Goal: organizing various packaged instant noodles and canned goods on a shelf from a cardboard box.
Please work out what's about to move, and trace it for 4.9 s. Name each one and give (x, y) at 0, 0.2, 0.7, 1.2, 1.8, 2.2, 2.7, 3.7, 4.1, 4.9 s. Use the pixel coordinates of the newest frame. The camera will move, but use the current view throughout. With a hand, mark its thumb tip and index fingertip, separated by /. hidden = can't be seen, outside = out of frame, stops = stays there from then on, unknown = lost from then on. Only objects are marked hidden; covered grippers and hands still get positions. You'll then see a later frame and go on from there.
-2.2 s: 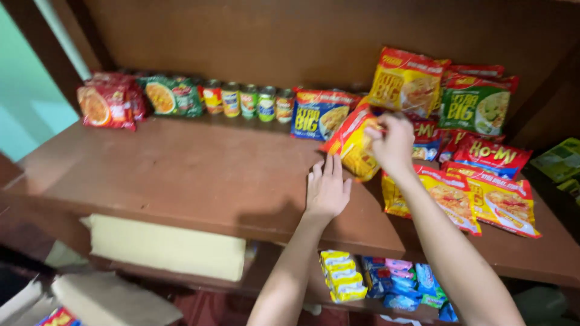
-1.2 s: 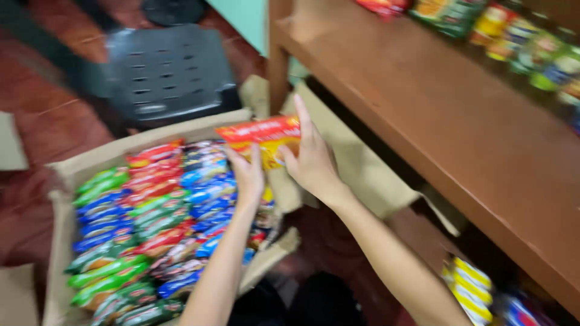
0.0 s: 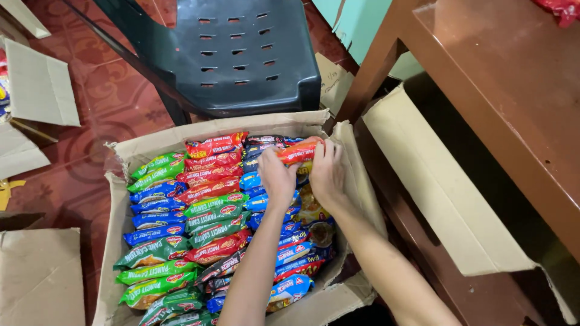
left hand: (299, 163)/(276, 149) (295, 161)/(281, 142) (292, 161)/(290, 144) (302, 178)/(293, 148) (437, 204)/(436, 191) outside outside outside outside outside
right hand: (318, 161)/(319, 145) (314, 167)/(315, 141) (308, 167)/(310, 145) (309, 168)/(309, 148) (456, 227)/(463, 195) outside outside outside outside outside

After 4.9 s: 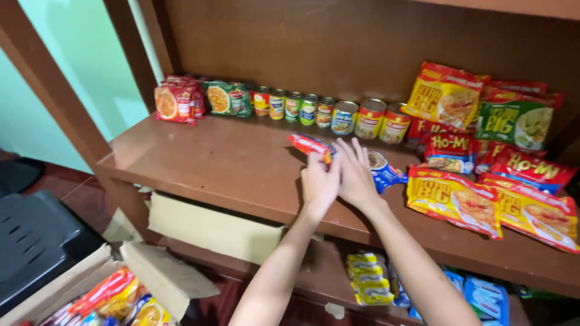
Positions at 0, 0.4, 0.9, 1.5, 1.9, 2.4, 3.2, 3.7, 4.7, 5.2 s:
blue and red Xtra Big noodle packet: (313, 148) (291, 158) (198, 220) (117, 300) (103, 309) (109, 315) (103, 316) (102, 308) (106, 305) (106, 305)
left hand: (333, 159)/(321, 159) (274, 175)/(237, 154) (161, 241)/(127, 230) (77, 321)/outside (86, 320)/outside outside outside outside/(64, 322) (110, 309)/(93, 294) (178, 184)/(170, 170)
right hand: (333, 176)/(338, 146) (288, 174)/(293, 159) (192, 235)/(185, 210) (111, 302)/(115, 258) outside/(65, 295) (85, 321)/(69, 310) (92, 315)/(79, 310) (96, 323)/(84, 302) (108, 322)/(89, 306) (193, 169)/(190, 155)

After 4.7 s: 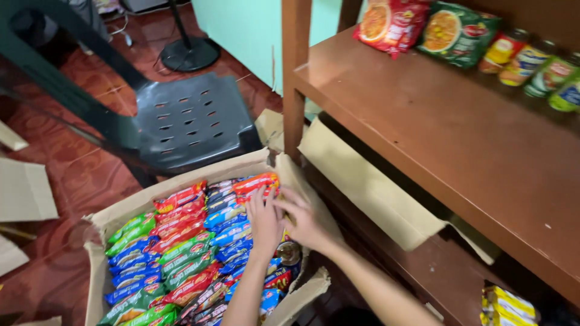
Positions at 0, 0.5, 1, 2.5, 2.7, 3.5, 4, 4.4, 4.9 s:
dark green pancit canton packet: (456, 34) (456, 34) (456, 34) (451, 51) (458, 54) (453, 59) (457, 67) (465, 64) (385, 97)
left hand: (278, 210)/(271, 190) (411, 129)/(415, 109) (458, 89)/(449, 98) (442, 67)/(438, 37) (446, 64)/(435, 28) (443, 65)/(425, 36) (462, 65)/(441, 44) (467, 74)/(440, 52) (395, 110)/(367, 96)
right hand: (282, 223)/(274, 202) (434, 116)/(442, 98) (466, 81)/(466, 70) (482, 54)/(494, 47) (493, 55)/(494, 46) (498, 56)/(493, 48) (494, 67)/(489, 56) (498, 67)/(489, 61) (420, 104)/(404, 91)

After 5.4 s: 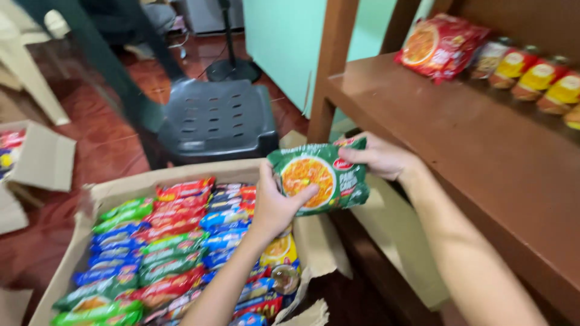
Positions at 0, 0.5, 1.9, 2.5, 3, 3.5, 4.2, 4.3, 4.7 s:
dark green pancit canton packet: (318, 177) (285, 206) (275, 214) (273, 221) (275, 222) (279, 220) (273, 230) stops
left hand: (314, 186)/(288, 163) (279, 209)/(258, 194) (267, 225)/(254, 208) (269, 226)/(257, 203) (269, 235)/(257, 212) (273, 230)/(268, 197) outside outside outside
right hand: (340, 153)/(328, 154) (289, 204)/(283, 192) (279, 212)/(280, 203) (277, 216)/(278, 207) (275, 231)/(267, 189) (275, 230)/(277, 194) outside outside outside

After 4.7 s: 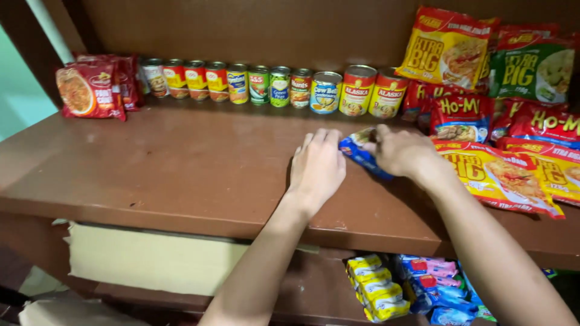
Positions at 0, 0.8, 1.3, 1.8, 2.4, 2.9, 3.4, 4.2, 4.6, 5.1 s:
small blue beef noodle packet: (365, 152) (340, 149) (246, 136) (123, 188) outside outside outside outside outside outside
left hand: (338, 153)/(339, 136) (334, 137)/(314, 138) (225, 123)/(224, 129) (81, 173)/(112, 182) outside outside outside outside outside outside
right hand: (364, 144)/(382, 131) (343, 143)/(362, 131) (255, 129)/(279, 96) (170, 156)/(159, 153) outside outside outside outside outside outside

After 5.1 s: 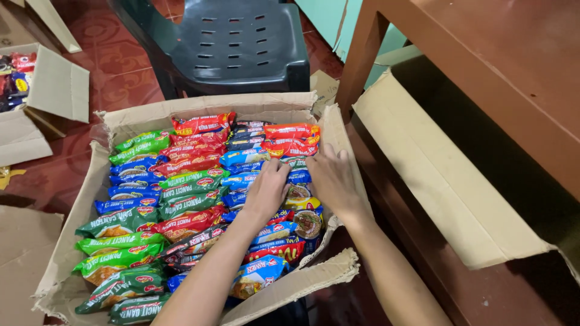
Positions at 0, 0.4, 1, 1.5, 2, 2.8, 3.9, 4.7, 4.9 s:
left hand: (289, 186)/(290, 168) (286, 184)/(290, 172) (287, 206)/(290, 181) (287, 200)/(292, 182) (284, 199)/(283, 182) (334, 187)/(322, 182) outside unknown
right hand: (311, 182)/(312, 170) (312, 174)/(310, 168) (311, 182)/(306, 155) (315, 188)/(310, 154) (314, 188)/(310, 174) (352, 197)/(358, 176) outside unknown

